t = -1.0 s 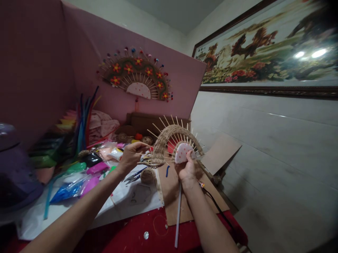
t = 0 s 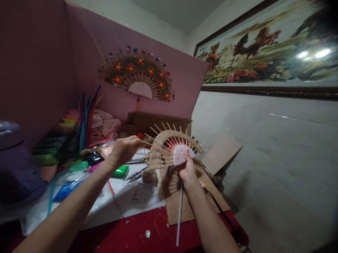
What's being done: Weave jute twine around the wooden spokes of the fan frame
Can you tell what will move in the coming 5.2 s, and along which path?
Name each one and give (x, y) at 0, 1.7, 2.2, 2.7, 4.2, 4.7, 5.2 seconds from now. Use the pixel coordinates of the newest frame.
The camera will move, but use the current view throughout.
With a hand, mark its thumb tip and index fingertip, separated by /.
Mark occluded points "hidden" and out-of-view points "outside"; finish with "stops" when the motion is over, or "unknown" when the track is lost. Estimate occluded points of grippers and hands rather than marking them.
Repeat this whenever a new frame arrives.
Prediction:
woven fan frame with wooden spokes: (174, 146) hidden hidden (168, 150) hidden (166, 152) (166, 154)
strand of jute twine: (145, 143) (148, 148) (145, 143) (143, 140) (139, 141) (137, 140) (136, 137)
left hand: (142, 144)/(143, 145) (150, 150)/(149, 151) (147, 144)/(146, 146) (139, 140)/(140, 141) (140, 147)/(141, 147) (139, 142)/(140, 142) (133, 141)/(135, 139)

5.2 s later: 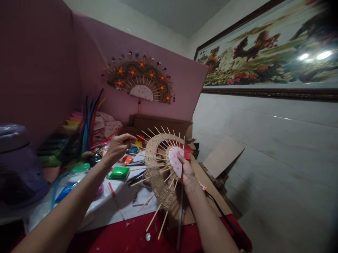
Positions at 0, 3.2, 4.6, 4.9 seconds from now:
woven fan frame with wooden spokes: (166, 155) (179, 144) (197, 138) (193, 138)
strand of jute twine: (137, 139) (144, 143) (146, 114) (145, 140)
left hand: (134, 142)/(137, 140) (136, 153)/(140, 150) (143, 113)/(142, 117) (144, 148)/(144, 145)
right hand: (176, 154)/(174, 153) (191, 150)/(187, 148) (205, 149)/(199, 148) (199, 149)/(191, 149)

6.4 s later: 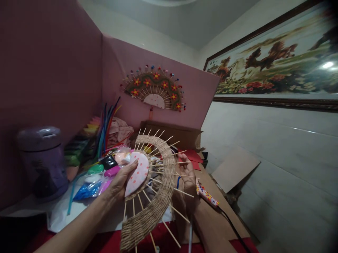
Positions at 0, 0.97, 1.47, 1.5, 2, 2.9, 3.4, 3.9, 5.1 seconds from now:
woven fan frame with wooden spokes: (151, 177) (147, 178) (148, 179) (148, 179) (146, 179) (144, 172) (143, 169) (143, 167) (141, 163)
strand of jute twine: (178, 161) (173, 167) (172, 169) (173, 169) (171, 177) (176, 167) (176, 167) (172, 169) (169, 172)
left hand: (139, 164)/(142, 163) (136, 165)/(140, 163) (137, 166)/(142, 166) (137, 166)/(142, 166) (135, 167)/(140, 167) (135, 161)/(139, 159) (133, 160)/(137, 157) stops
right hand: (181, 168)/(183, 158) (174, 168)/(172, 172) (173, 169)/(169, 172) (172, 170)/(169, 172) (169, 175)/(164, 175) (179, 168)/(175, 168) (182, 167)/(181, 175) (176, 170)/(173, 171) (172, 174)/(170, 173)

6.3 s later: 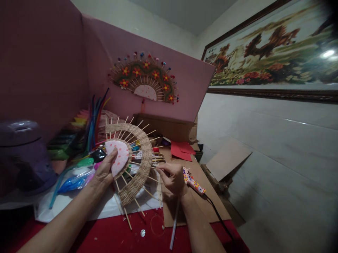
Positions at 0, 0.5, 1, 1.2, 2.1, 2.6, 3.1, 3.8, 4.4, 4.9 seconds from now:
woven fan frame with wooden spokes: (132, 155) (129, 153) (128, 153) (128, 152) (128, 150) (126, 149) (128, 148) (130, 124) (134, 114) (136, 117)
strand of jute twine: (156, 167) (154, 166) (154, 168) (153, 168) (150, 171) (153, 171) (153, 170) (161, 156) (164, 154) (162, 158)
left hand: (119, 152)/(123, 149) (116, 151)/(121, 146) (118, 152)/(121, 145) (117, 152)/(120, 145) (117, 152)/(121, 146) (115, 151)/(120, 146) (119, 152)/(122, 147) (125, 132)/(126, 128) (129, 122)/(130, 118) (131, 125)/(133, 121)
right hand: (158, 171)/(156, 171) (159, 171)/(155, 169) (159, 171)/(154, 168) (156, 172)/(153, 169) (152, 175)/(149, 173) (156, 174)/(152, 175) (156, 173)/(153, 175) (164, 164)/(161, 163) (167, 162)/(164, 159) (163, 163)/(159, 158)

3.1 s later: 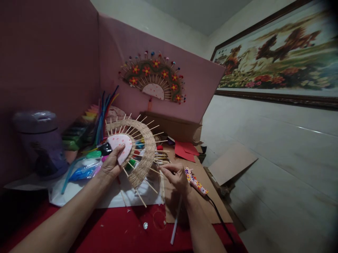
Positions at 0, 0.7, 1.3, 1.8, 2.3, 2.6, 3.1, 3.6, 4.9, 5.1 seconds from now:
woven fan frame with wooden spokes: (134, 144) (138, 121) (143, 112) (144, 114) (141, 122) (138, 129) (126, 130) (121, 129) (127, 134) (128, 135)
strand of jute twine: (158, 167) (166, 154) (170, 152) (167, 155) (165, 162) (165, 162) (161, 168) stops
left hand: (126, 147)/(129, 143) (133, 128)/(134, 125) (138, 119)/(138, 115) (139, 122)/(141, 118) (135, 129)/(138, 125) (136, 139)/(136, 134) (130, 141)/(131, 139) (126, 142)/(127, 139) (130, 143)/(130, 143) (131, 144)/(130, 143)
right hand: (161, 169)/(158, 171) (169, 161)/(166, 160) (172, 160)/(169, 156) (168, 161)/(165, 155) (165, 161)/(162, 154) (167, 165)/(163, 160) (165, 174)/(160, 168) (169, 169)/(165, 168) (164, 173)/(159, 169) (166, 169)/(162, 165)

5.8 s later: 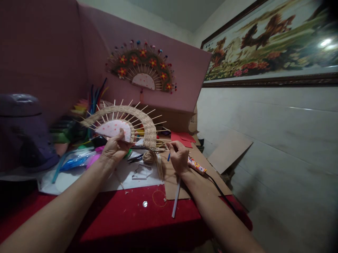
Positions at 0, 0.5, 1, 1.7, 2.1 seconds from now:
woven fan frame with wooden spokes: (120, 120) (118, 120) (128, 122) (134, 125) (131, 124)
left hand: (124, 130)/(125, 127) (124, 131)/(127, 127) (128, 131)/(130, 128) (134, 135)/(133, 129) (132, 134)/(133, 130)

